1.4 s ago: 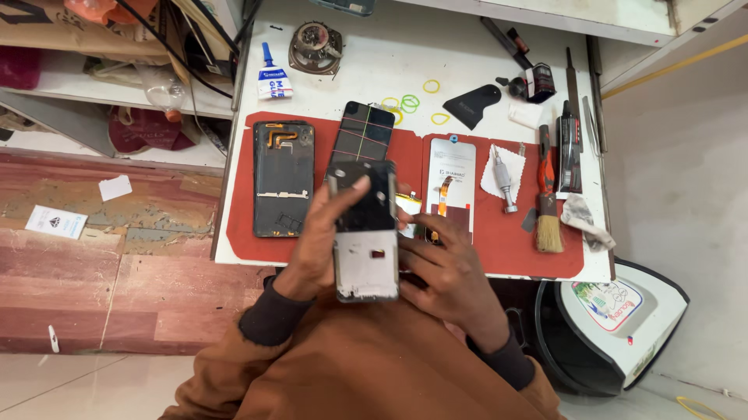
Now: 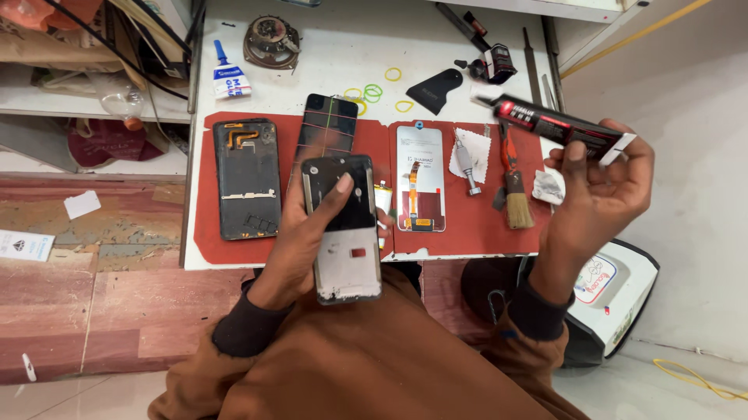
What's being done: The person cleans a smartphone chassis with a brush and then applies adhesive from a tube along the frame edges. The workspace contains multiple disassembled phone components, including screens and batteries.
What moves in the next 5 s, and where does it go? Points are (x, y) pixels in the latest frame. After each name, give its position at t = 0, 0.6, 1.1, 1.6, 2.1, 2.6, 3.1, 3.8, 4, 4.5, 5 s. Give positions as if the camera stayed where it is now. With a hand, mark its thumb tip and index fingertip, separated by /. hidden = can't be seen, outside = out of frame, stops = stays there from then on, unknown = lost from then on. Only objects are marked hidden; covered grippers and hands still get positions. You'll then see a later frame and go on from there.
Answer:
black and silver phone chassis: (342, 230) (336, 230) (351, 120) (354, 196) (350, 222) (352, 227) (355, 230) (351, 229) stops
black and red glue tube: (559, 126) (427, 186) (551, 157) (424, 220) (398, 232) (424, 236) (392, 242) (383, 242) (390, 237) (383, 240) (406, 233)
left hand: (342, 175)/(339, 152) (349, 185)/(342, 214) (391, 147)/(375, 145) (365, 151)/(321, 84) (282, 149)/(379, 103) (278, 158)/(383, 121) (281, 169)/(386, 127) (279, 168)/(383, 121) (279, 167)/(380, 121) (278, 170)/(377, 121) (275, 167)/(375, 116)
right hand: (570, 140)/(601, 129) (464, 193)/(476, 159) (593, 173)/(580, 144) (487, 180)/(435, 197) (490, 268)/(463, 177) (499, 281)/(487, 199) (472, 264)/(459, 190) (467, 265)/(455, 193) (468, 256)/(454, 189) (460, 257)/(451, 190) (467, 252)/(457, 190)

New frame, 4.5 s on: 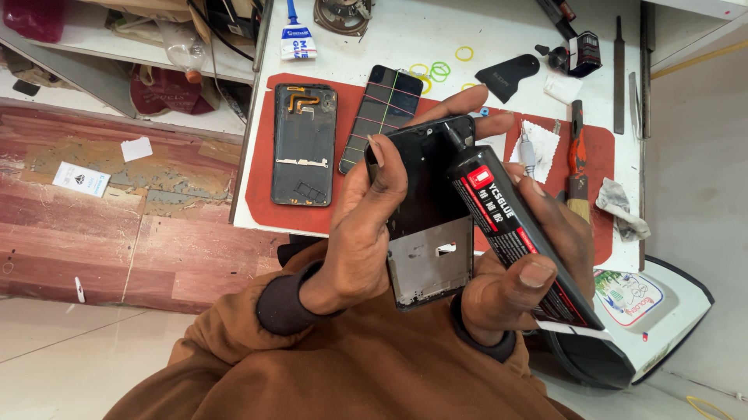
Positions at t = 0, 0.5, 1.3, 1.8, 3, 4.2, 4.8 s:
black and silver phone chassis: (427, 211) (426, 212) (426, 211) (425, 213) (431, 219) (419, 153) (426, 149)
black and red glue tube: (519, 233) (528, 227) (522, 227) (530, 227) (535, 233) (534, 178) (540, 155)
left hand: (369, 139)/(469, 100) (367, 135)/(467, 94) (367, 134)/(465, 98) (367, 134)/(463, 103) (378, 139)/(468, 106) (357, 119)/(382, 49) (323, 111)/(390, 65)
right hand: (546, 262)/(534, 186) (548, 256)/(536, 187) (550, 254)/(537, 186) (551, 247)/(539, 184) (557, 247)/(549, 188) (580, 207)/(573, 161) (583, 179)/(587, 138)

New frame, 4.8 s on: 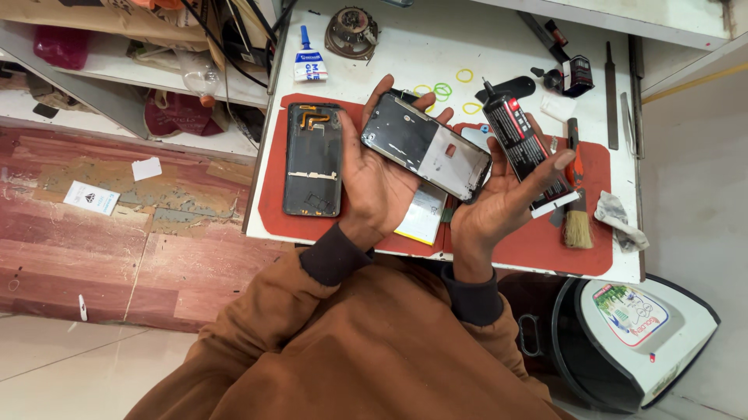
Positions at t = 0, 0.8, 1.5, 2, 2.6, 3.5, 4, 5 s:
black and silver phone chassis: (425, 147) (426, 169) (412, 183) stops
black and red glue tube: (524, 152) (525, 154) (431, 211) stops
left hand: (338, 113)/(393, 77) (357, 127)/(424, 124) (360, 134)/(412, 145) (369, 142)/(408, 149) (369, 143)/(424, 131) stops
right hand: (559, 167)/(563, 138) (553, 168)/(534, 124) (439, 210)/(424, 177) (428, 210)/(418, 180) (424, 211)/(416, 181) (427, 209)/(418, 181) stops

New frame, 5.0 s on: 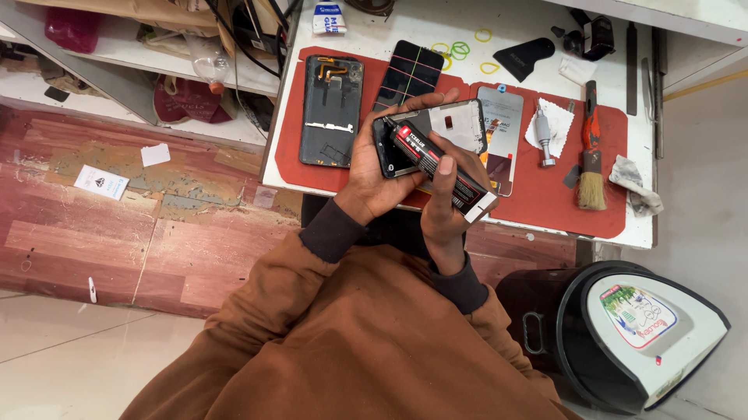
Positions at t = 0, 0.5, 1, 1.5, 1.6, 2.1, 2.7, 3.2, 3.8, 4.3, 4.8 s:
left hand: (388, 104)/(440, 96) (387, 102)/(438, 96) (387, 103)/(437, 94) (386, 102)/(437, 95) (386, 102)/(436, 96) (387, 101)/(435, 95) (386, 100)/(436, 94) (387, 101)/(435, 94) (385, 100)/(435, 93) (385, 99)/(434, 92) (381, 100)/(431, 76)
right hand: (446, 158)/(437, 137) (445, 157)/(438, 136) (446, 157)/(439, 136) (440, 157)/(433, 137) (446, 157)/(438, 137) (445, 157)/(440, 136) (449, 155)/(441, 135) (451, 155)/(443, 136) (455, 154)/(445, 136) (459, 153)/(449, 135) (461, 151)/(450, 134)

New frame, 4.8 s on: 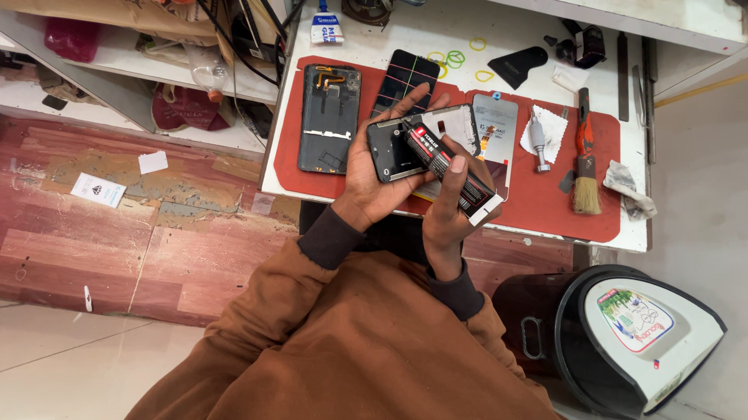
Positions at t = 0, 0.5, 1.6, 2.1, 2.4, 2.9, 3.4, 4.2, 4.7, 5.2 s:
black and silver phone chassis: (423, 144) (423, 143) (423, 143) (423, 143) (408, 137) (411, 148) stops
black and red glue tube: (451, 171) (452, 171) (460, 169) (460, 169) (517, 167) (487, 172) (463, 176) (457, 173) stops
left hand: (380, 109)/(428, 85) (381, 109)/(430, 89) (382, 108)/(431, 90) (380, 108)/(430, 90) (364, 105)/(419, 85) (381, 110)/(426, 90) (392, 109)/(445, 94) (389, 113)/(440, 96) stops
right hand: (459, 157)/(447, 141) (460, 158)/(449, 141) (470, 154)/(456, 138) (473, 157)/(461, 141) (543, 172)/(519, 141) (506, 172)/(483, 147) (469, 169)/(456, 148) (460, 163)/(450, 143) stops

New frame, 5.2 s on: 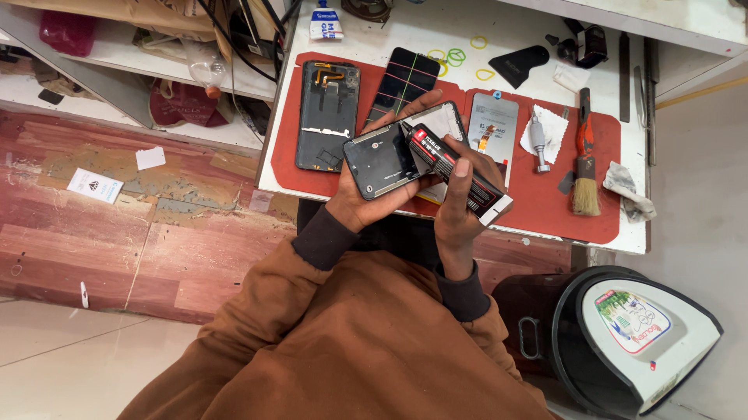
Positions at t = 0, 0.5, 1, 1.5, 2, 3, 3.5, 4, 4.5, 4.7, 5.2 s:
black and red glue tube: (457, 173) (456, 171) (459, 171) (461, 170) (460, 170) (469, 168) stops
right hand: (462, 161)/(452, 143) (461, 161)/(451, 143) (466, 159)/(454, 141) (468, 159)/(455, 141) (467, 158)/(456, 141) (477, 156)/(464, 138) (473, 158)/(461, 140) (479, 157)/(466, 138) stops

